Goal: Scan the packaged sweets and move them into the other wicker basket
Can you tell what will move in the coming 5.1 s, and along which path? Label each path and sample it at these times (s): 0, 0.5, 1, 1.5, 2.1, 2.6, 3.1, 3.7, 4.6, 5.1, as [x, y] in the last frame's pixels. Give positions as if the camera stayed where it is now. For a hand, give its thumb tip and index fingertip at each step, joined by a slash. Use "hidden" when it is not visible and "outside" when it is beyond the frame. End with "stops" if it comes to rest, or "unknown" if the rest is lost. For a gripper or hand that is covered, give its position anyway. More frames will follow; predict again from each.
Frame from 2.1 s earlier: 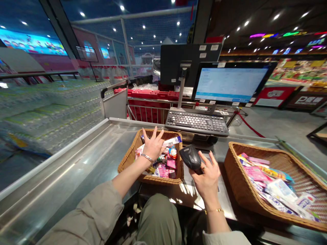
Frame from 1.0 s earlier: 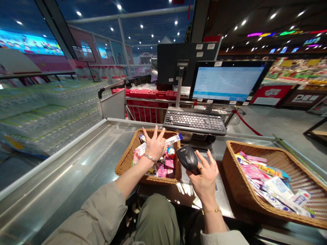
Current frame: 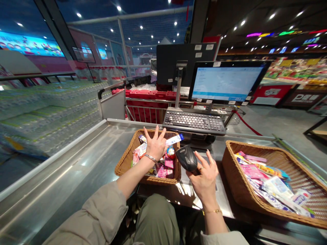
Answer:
black handheld barcode scanner: [186, 158] [186, 159] [187, 159] [195, 157] [211, 159] [224, 161] [248, 169] [293, 183] outside [281, 178]
white candy stick pack with purple end: [172, 141] [172, 141] [172, 141] [177, 141] [187, 141] [196, 142] [209, 145] [232, 156] [276, 179] [276, 179]
left hand: [168, 144]/[167, 144] [169, 144]/[168, 143] [168, 143]/[168, 143] [173, 144]/[172, 143] [184, 144]/[182, 143] [193, 145]/[192, 142] [207, 145]/[206, 144] [233, 151]/[232, 151] [267, 160]/[279, 149] [225, 170]/[226, 155]
right hand: [189, 168]/[190, 161] [188, 168]/[189, 163] [189, 168]/[189, 164] [196, 168]/[197, 162] [210, 169]/[213, 164] [222, 171]/[226, 166] [243, 178]/[252, 171] [279, 187]/[299, 186] [312, 201]/outside [268, 184]/[283, 182]

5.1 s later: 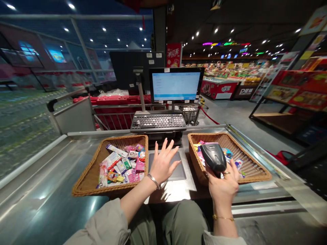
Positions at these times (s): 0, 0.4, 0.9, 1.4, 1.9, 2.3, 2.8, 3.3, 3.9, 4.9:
black handheld barcode scanner: [214, 157] [178, 153] [155, 155] [150, 156] [147, 157] [147, 157] [146, 157] [146, 157] [148, 156] [150, 157]
left hand: [179, 161]/[179, 148] [141, 165]/[141, 153] [126, 169]/[125, 155] [121, 171]/[121, 154] [113, 181]/[116, 159] [101, 187]/[113, 164] [105, 171]/[113, 168] [107, 170]/[110, 172] [116, 165]/[120, 164] [108, 181]/[116, 170]
right hand: [206, 164]/[216, 159] [177, 162]/[180, 157] [156, 164]/[157, 160] [150, 165]/[152, 161] [147, 164]/[150, 161] [146, 164]/[149, 160] [145, 164]/[148, 160] [146, 164]/[148, 160] [148, 164]/[150, 159] [149, 165]/[152, 161]

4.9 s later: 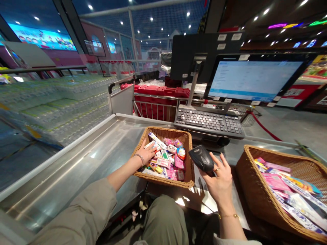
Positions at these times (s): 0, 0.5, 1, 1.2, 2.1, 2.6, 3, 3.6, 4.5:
black handheld barcode scanner: [202, 159] [204, 160] [204, 159] [203, 156] [205, 153] [212, 155] [221, 157] [239, 161] [246, 162]
long pink and red candy stick pack: [160, 162] [160, 159] [170, 151] [174, 147] [182, 137] [188, 136] [198, 137] [208, 138] [214, 139]
left hand: [148, 165]/[156, 158] [154, 162]/[157, 153] [165, 155]/[167, 147] [169, 152]/[171, 143] [179, 142]/[182, 132] [185, 140]/[190, 132] [193, 140]/[197, 132] [210, 142]/[212, 133] [216, 142]/[220, 133]
right hand: [201, 168]/[203, 164] [204, 169]/[206, 165] [205, 169]/[207, 165] [205, 167]/[206, 161] [210, 163]/[208, 154] [219, 165]/[216, 156] [227, 168]/[225, 159] [245, 173]/[243, 163] [253, 177]/[252, 168]

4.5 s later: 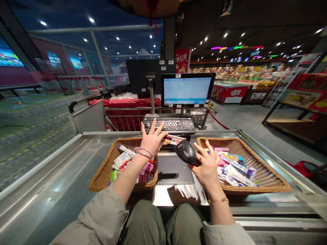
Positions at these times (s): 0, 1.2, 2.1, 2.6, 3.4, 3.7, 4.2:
black handheld barcode scanner: [186, 152] [229, 156] [262, 164] [248, 161] [183, 156] [172, 158] [166, 160]
long pink and red candy stick pack: [173, 140] [197, 145] [224, 154] [220, 154] stops
left hand: [167, 142]/[168, 134] [196, 145]/[198, 138] [224, 149]/[227, 135] [203, 155]/[201, 142] [149, 158]/[148, 148] [141, 162]/[141, 151] [136, 163]/[137, 150]
right hand: [191, 161]/[189, 155] [228, 165]/[233, 158] [251, 167]/[261, 170] [240, 166]/[250, 165] [185, 166]/[185, 160] [176, 167]/[175, 162] [169, 167]/[168, 163]

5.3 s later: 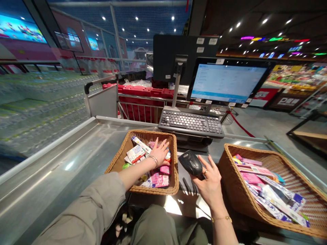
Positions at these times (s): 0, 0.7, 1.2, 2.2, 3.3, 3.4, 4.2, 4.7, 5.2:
egg-shaped chocolate sweet: [167, 157] [167, 157] [165, 156] [141, 163] [149, 172] [149, 172] [144, 169] [143, 166] [141, 168]
left hand: [171, 164]/[170, 150] [166, 160]/[169, 151] [166, 159]/[168, 152] [144, 158]/[145, 157] [139, 180]/[148, 167] [139, 181]/[149, 168] [141, 167]/[137, 169] [144, 161]/[144, 164] [138, 173]/[145, 161]

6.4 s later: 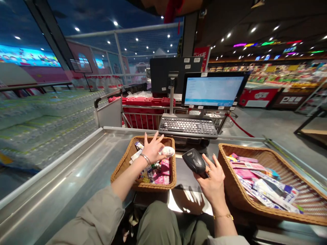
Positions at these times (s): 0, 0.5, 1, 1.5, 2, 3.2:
black handheld barcode scanner: [195, 162] [205, 161] [205, 162] [204, 163] [205, 163] [208, 163]
egg-shaped chocolate sweet: [168, 151] [182, 148] [185, 147] [186, 147] [186, 146] [189, 146]
left hand: [166, 156]/[163, 150] [180, 153]/[177, 147] [182, 152]/[180, 146] [183, 152]/[181, 145] [184, 151]/[182, 145] [186, 151]/[185, 144]
right hand: [196, 171]/[197, 166] [208, 172]/[208, 164] [210, 174]/[208, 166] [211, 175]/[208, 167] [211, 175]/[209, 168] [213, 174]/[212, 167]

